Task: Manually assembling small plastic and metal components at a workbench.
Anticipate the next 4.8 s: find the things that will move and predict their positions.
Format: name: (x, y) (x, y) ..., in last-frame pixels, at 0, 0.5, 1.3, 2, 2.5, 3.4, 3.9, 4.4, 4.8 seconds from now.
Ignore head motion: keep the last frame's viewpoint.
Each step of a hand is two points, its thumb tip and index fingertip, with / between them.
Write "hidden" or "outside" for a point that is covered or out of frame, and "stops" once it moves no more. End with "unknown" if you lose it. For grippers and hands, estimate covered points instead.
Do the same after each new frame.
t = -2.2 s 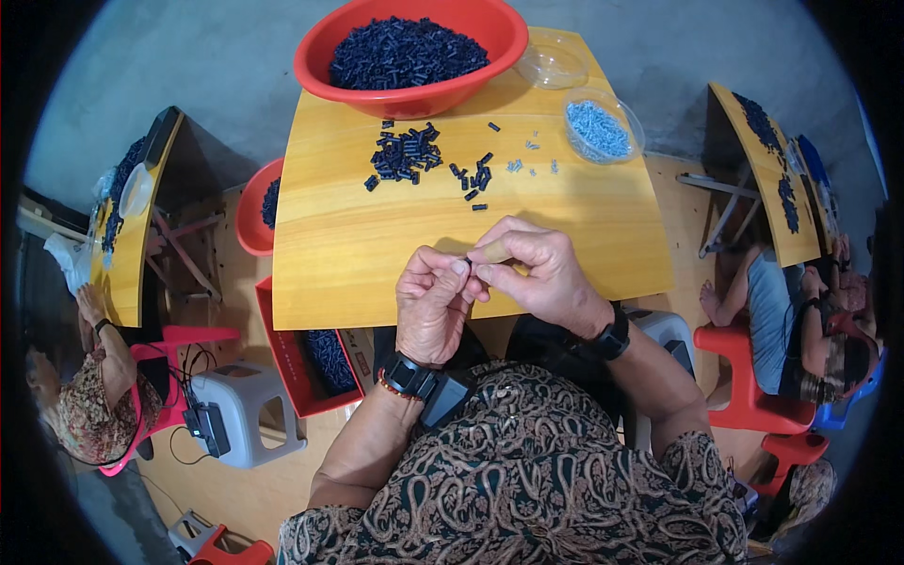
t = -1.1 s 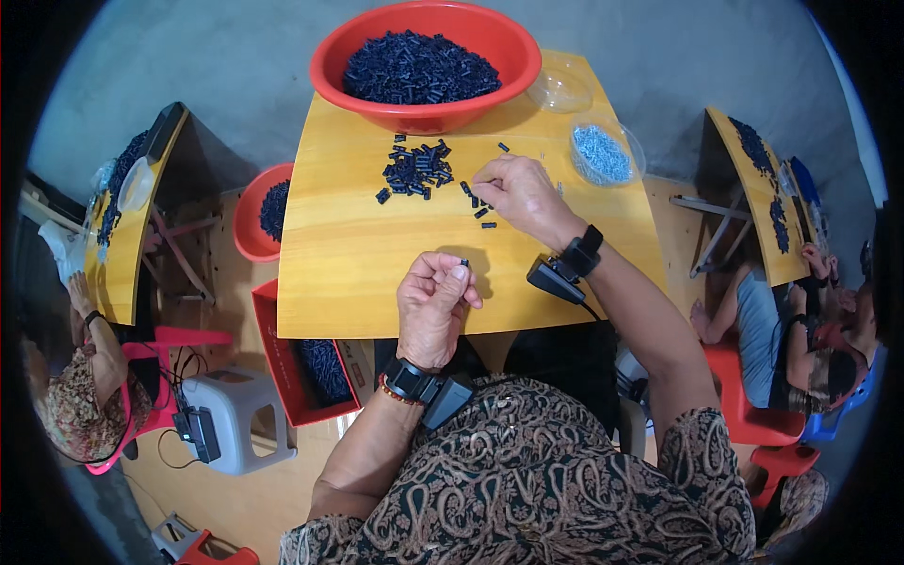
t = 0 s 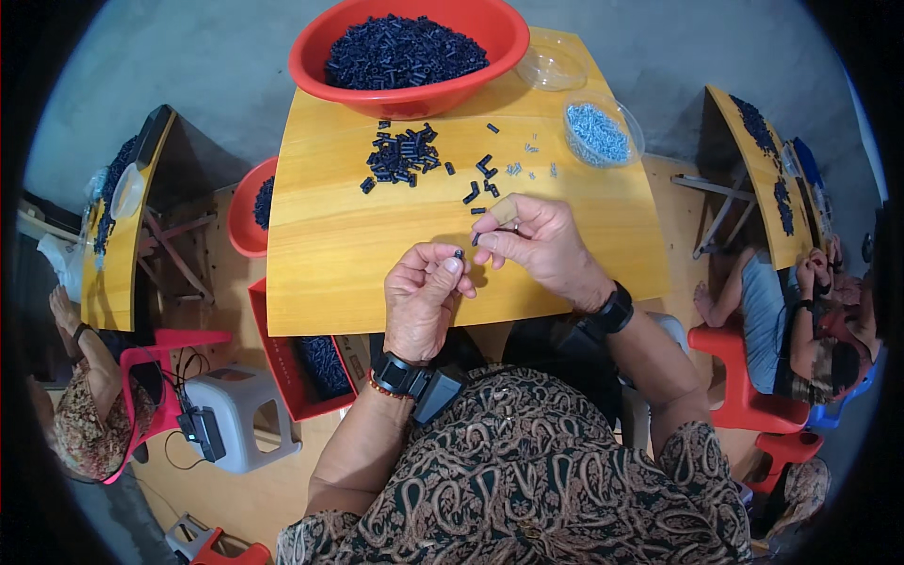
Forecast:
small dark blue plastic cap: (476, 239) (466, 250) (465, 257) (467, 254) (473, 256) (458, 250) (449, 246) hidden hidden
small dark blue plastic sleeve: hidden hidden hidden hidden hidden (500, 239) (498, 239) (510, 255) (509, 254)
left hand: (449, 259)/(454, 252) (458, 263)/(461, 257) (463, 266)/(462, 263) (451, 263)/(458, 258) (459, 268)/(467, 265) (472, 274)/(472, 279) (446, 261)/(447, 251) (227, 317)/(223, 317) (251, 329)/(248, 329)
right hand: (486, 239)/(481, 231) (478, 246)/(471, 240) (479, 257)/(474, 254) (468, 279)/(459, 243) (473, 277)/(466, 249) (476, 295)/(486, 281) (511, 245)/(507, 233) (520, 257)/(515, 249) (515, 260)/(507, 250)

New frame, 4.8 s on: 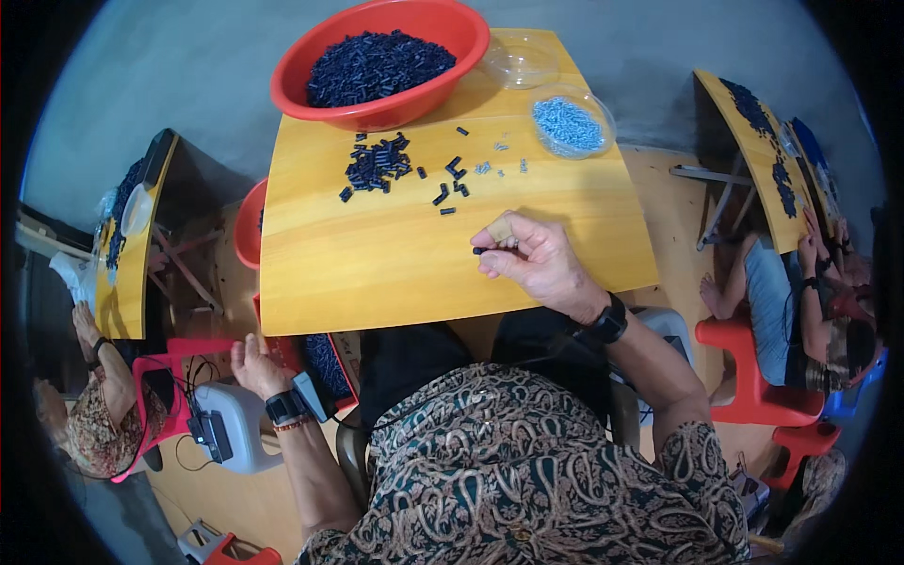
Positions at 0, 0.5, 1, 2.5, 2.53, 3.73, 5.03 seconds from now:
small dark blue plastic sleeve: (480, 250) (460, 266) (433, 244) (435, 250) (435, 250) (439, 251) (446, 252)
left hand: (251, 332)/(249, 331) (451, 272)/(446, 269) (431, 246)/(437, 236) (437, 253)/(439, 244) (437, 253)/(439, 244) (444, 256)/(440, 246) (446, 256)/(441, 254)
right hand: (487, 256)/(479, 246) (469, 270)/(461, 260) (520, 186)/(518, 182) (513, 172)/(507, 170) (512, 172)/(506, 170) (490, 192)/(484, 186) (459, 252)/(450, 245)

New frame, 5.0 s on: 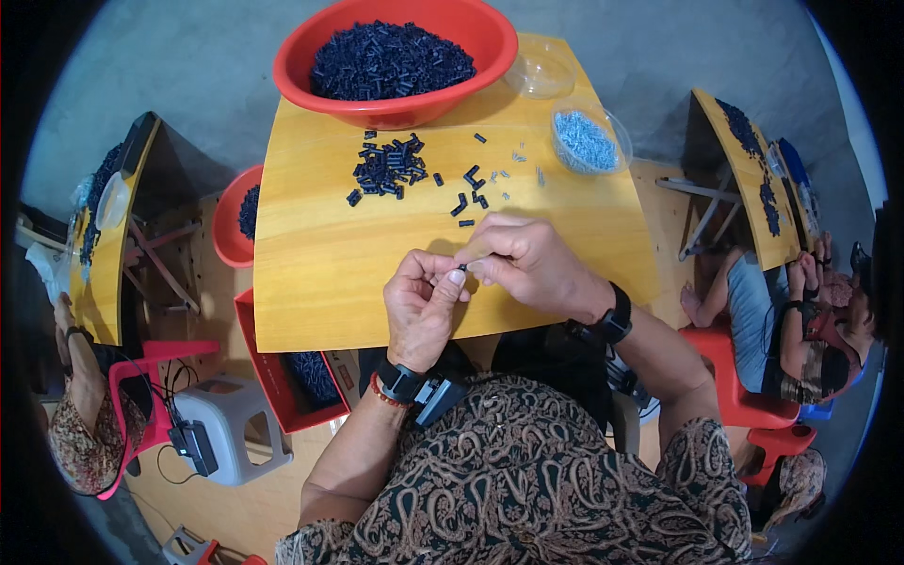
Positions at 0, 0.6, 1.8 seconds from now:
small dark blue plastic cap: (482, 201) (482, 201) (460, 250)
right hand: (478, 268)/(468, 260) (483, 271)/(475, 265) (471, 242)/(468, 247)

